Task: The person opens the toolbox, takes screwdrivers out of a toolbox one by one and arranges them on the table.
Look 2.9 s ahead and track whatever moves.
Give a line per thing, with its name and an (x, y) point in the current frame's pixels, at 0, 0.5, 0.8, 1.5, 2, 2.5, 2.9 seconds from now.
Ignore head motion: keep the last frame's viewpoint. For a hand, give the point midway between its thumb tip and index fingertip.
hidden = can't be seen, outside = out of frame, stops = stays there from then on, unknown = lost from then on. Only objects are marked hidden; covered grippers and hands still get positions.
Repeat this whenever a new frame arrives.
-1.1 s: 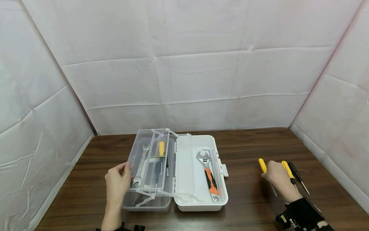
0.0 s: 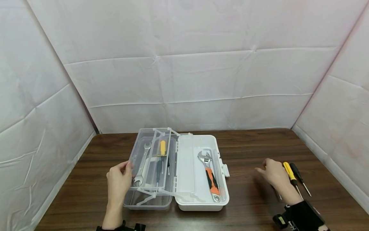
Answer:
left hand: (134, 161) (133, 161) (133, 161) (134, 161) (133, 161) (134, 159) (139, 149)
right hand: (259, 167) (224, 162) (218, 165) (219, 167) (219, 167) (219, 167) (222, 169)

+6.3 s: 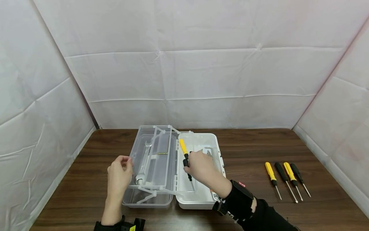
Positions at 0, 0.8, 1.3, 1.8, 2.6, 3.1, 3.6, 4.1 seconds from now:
black-handled screwdriver: (189, 173) (185, 173) (186, 166) (221, 157) (260, 170) (264, 175) (264, 178) (262, 175)
right hand: (191, 167) (187, 167) (186, 161) (219, 151) (257, 167) (261, 168) (261, 169) (255, 163)

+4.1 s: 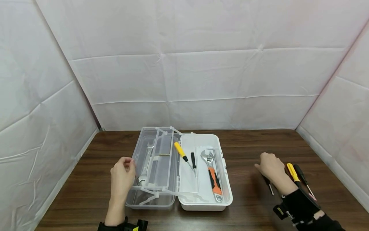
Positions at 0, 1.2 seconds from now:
right hand: (258, 164) (183, 146)

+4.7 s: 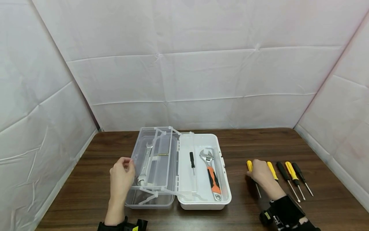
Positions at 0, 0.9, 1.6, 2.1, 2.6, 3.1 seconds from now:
small black screwdriver: (193, 164) (193, 164) (194, 173) (192, 168) (189, 163) (187, 158)
right hand: (250, 169) (206, 150) (190, 158) (189, 157) (185, 153) (188, 155)

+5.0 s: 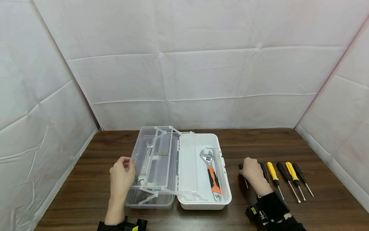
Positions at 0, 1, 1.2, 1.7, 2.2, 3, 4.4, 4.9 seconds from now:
white toolbox with clear lid: (178, 170) (178, 170) (178, 170) (178, 170) (177, 170) (177, 170) (190, 164) (195, 163)
small black screwdriver: (244, 176) (242, 167) stops
left hand: (136, 158) (136, 158) (136, 158) (136, 159) (128, 167) (131, 186) (166, 155) (202, 158)
right hand: (243, 169) (222, 164) (221, 164) (222, 165) (222, 165) (221, 165) (221, 165) (229, 153)

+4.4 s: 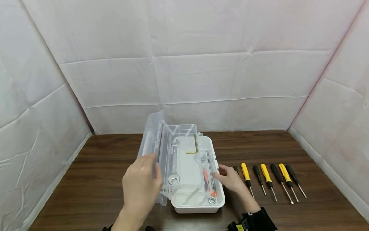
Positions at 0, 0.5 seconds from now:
left hand: (159, 157) (194, 161)
right hand: (215, 167) (223, 155)

